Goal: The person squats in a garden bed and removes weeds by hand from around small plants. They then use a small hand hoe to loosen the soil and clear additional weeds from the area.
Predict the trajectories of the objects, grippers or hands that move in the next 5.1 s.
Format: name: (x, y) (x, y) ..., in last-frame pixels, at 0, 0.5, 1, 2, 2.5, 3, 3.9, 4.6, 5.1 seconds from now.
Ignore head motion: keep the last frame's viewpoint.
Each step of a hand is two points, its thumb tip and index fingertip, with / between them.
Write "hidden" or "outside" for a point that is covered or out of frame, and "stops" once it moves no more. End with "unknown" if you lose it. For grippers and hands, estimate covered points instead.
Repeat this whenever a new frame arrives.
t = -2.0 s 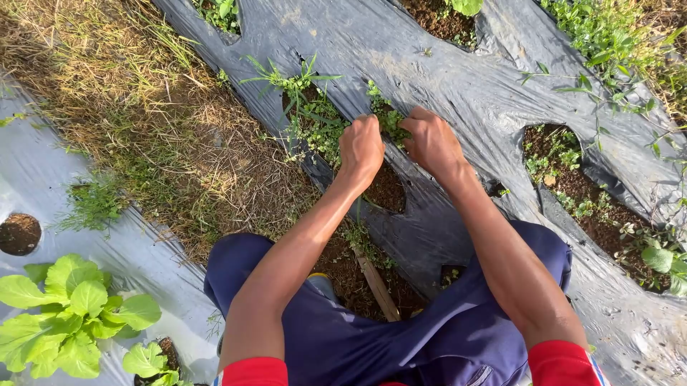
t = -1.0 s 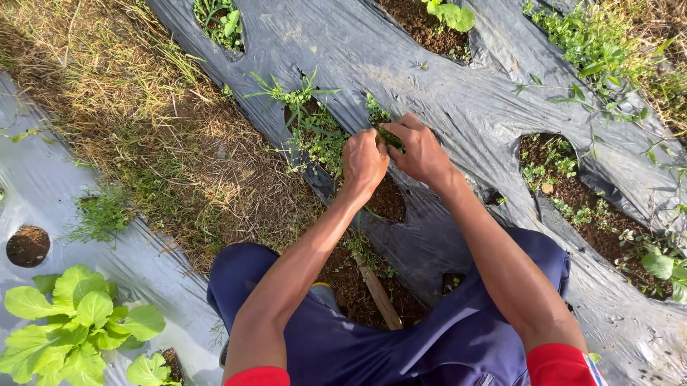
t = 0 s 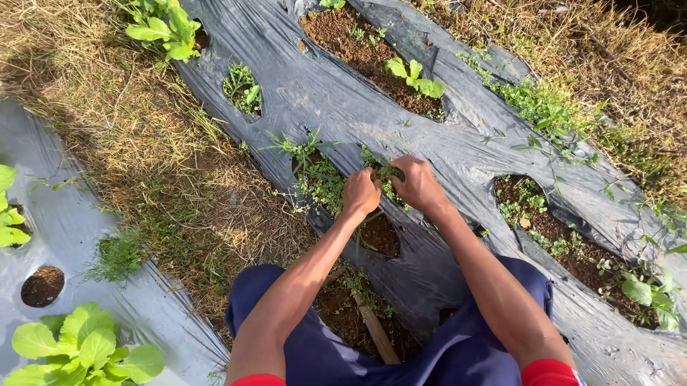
bunch of small green weeds: (393, 175) (389, 178) (406, 171) (401, 174) (401, 178) (394, 187) (381, 221) (360, 219) hidden
left hand: (377, 185)/(374, 179) (388, 184)/(382, 176) (368, 167)/(364, 148) (376, 181)/(379, 190) (380, 178)/(385, 174) (369, 183)/(374, 176) (336, 270)/(341, 266) (336, 221)/(341, 230) (395, 181)/(398, 170)
right hand: (392, 179)/(389, 170) (390, 182)/(385, 182) (399, 177)/(397, 171) (396, 182)/(394, 170) (396, 180)/(394, 172) (400, 192)/(387, 182) (369, 235)/(368, 228) (355, 227)/(351, 223) (405, 204)/(404, 186)

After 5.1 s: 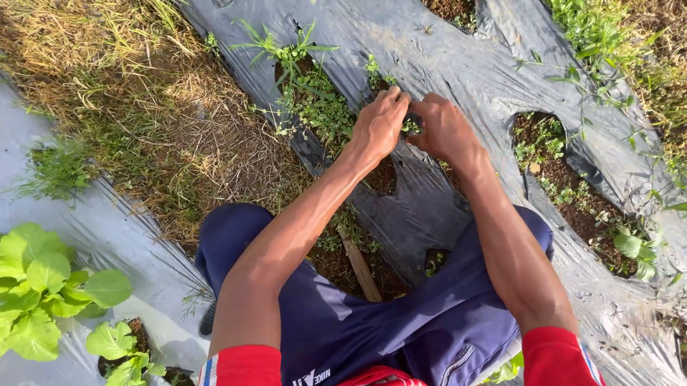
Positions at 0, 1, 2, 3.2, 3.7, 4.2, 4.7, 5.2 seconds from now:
bunch of small green weeds: hidden hidden hidden hidden (407, 65) (409, 77) (411, 89) (409, 87)
left hand: (401, 108)/(406, 95) (401, 124)/(397, 140) (360, 169)/(373, 147) (362, 125)/(366, 115) (368, 97)/(361, 75) (368, 106)/(365, 84) (374, 85)/(374, 71) (372, 101)/(373, 83)
right hand: (408, 138)/(410, 116) (438, 119)/(433, 113) (400, 124)/(396, 119) (381, 87)/(376, 89) (396, 62)/(393, 60) (383, 81)/(381, 79) (402, 95)/(400, 94) (393, 111)/(389, 99)

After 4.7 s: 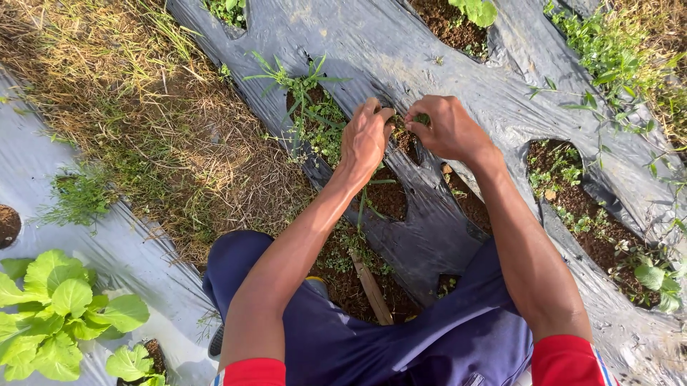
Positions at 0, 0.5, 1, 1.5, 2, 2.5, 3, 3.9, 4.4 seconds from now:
left hand: (384, 118)/(384, 101) (381, 128)/(383, 109) (378, 129)/(382, 109) (380, 117)/(385, 110) (379, 122)/(387, 128) (383, 129)/(389, 134) (389, 130)/(391, 129) (384, 130)/(390, 124) (386, 130)/(391, 123)
right hand: (412, 126)/(410, 124) (402, 137)/(398, 125) (401, 124)/(398, 124) (409, 120)/(407, 115) (416, 118)/(413, 113) (422, 126)/(412, 119) (413, 134)/(409, 122) (419, 132)/(418, 125) (415, 139)/(414, 131)

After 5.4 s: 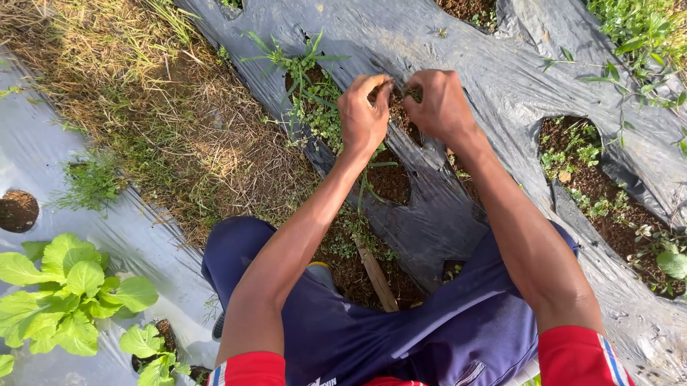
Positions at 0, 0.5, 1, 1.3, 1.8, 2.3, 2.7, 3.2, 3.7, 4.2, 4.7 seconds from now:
small hand hoe with wooden handle: (370, 265) (370, 265) (370, 265) (370, 265) (370, 265) (370, 265) (370, 265) (394, 273) (353, 279) (366, 262) (394, 244)
bunch of small green weeds: (413, 94) (347, 220) (325, 239) (347, 230) hidden hidden hidden hidden hidden hidden hidden
left hand: (389, 89)/(386, 76) (327, 157)/(324, 165) (307, 204)/(307, 204) (324, 214)/(323, 215) (362, 172)/(356, 169) (366, 151)/(369, 146) (356, 152)/(359, 148) (357, 134)/(354, 135) (360, 137)/(351, 136) (357, 138)/(350, 135) (354, 141)/(346, 138)
right hand: (418, 97)/(405, 95) (340, 234)/(338, 225) (334, 238)/(322, 238) (358, 221)/(351, 221) (368, 230)/(370, 220) (346, 247)/(366, 229) (354, 255)/(371, 229) (379, 264)/(397, 234) (338, 264)/(351, 249) (351, 256)/(351, 234) (376, 247)/(382, 240)

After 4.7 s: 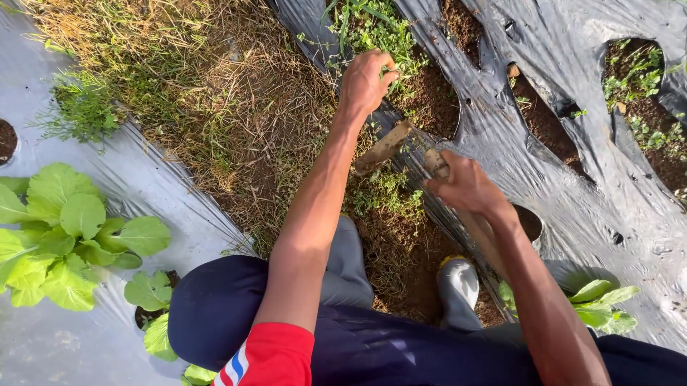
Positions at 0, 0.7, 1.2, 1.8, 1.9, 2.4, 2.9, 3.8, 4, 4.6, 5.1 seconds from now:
small hand hoe with wooden handle: (445, 180) (449, 136) (448, 141) (458, 147) (460, 149) (462, 153) (455, 154) (466, 149) stops
left hand: (397, 74)/(388, 71) (381, 65)/(389, 81) (391, 90)/(385, 87) (424, 62)/(423, 48) (414, 78)/(409, 67) (388, 88)/(392, 81) (389, 88)/(391, 82) (388, 85)/(390, 79) (388, 85)/(391, 80) (388, 84)/(388, 77) (394, 94)/(401, 97)
right hand: (427, 183)/(432, 176) (444, 123)/(445, 119) (436, 126)/(455, 119) (445, 119)/(452, 125) (446, 116)/(452, 122) (442, 122)/(448, 128) (438, 124)/(447, 126) (454, 121)/(456, 125) (451, 124)/(455, 127) (448, 122)/(453, 126) (445, 123)/(453, 122)

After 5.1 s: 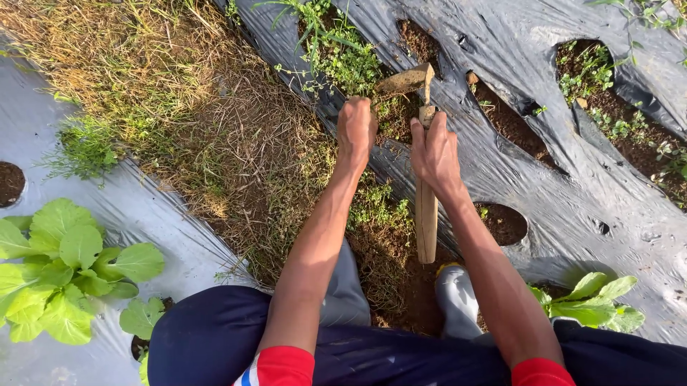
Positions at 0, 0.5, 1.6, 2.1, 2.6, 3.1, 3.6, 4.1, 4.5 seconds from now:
small hand hoe with wooden handle: (426, 145) (430, 137) (419, 149) (419, 150) (418, 149) (426, 137) (418, 139) (445, 126) (454, 122)
left hand: (367, 106)/(374, 109) (365, 107)/(362, 102) (363, 108)/(362, 102) (363, 108)/(361, 103) (362, 108)/(362, 103) (362, 108)/(361, 103) (360, 107)/(360, 100) (354, 181)/(353, 175) (389, 88)/(395, 94)
right hand: (414, 127)/(424, 126) (423, 117)/(426, 121) (412, 129)/(417, 127) (412, 133)/(414, 134) (408, 131)/(415, 133) (423, 124)/(424, 124) (415, 128)/(420, 122) (440, 105)/(438, 106) (448, 102)/(447, 107)

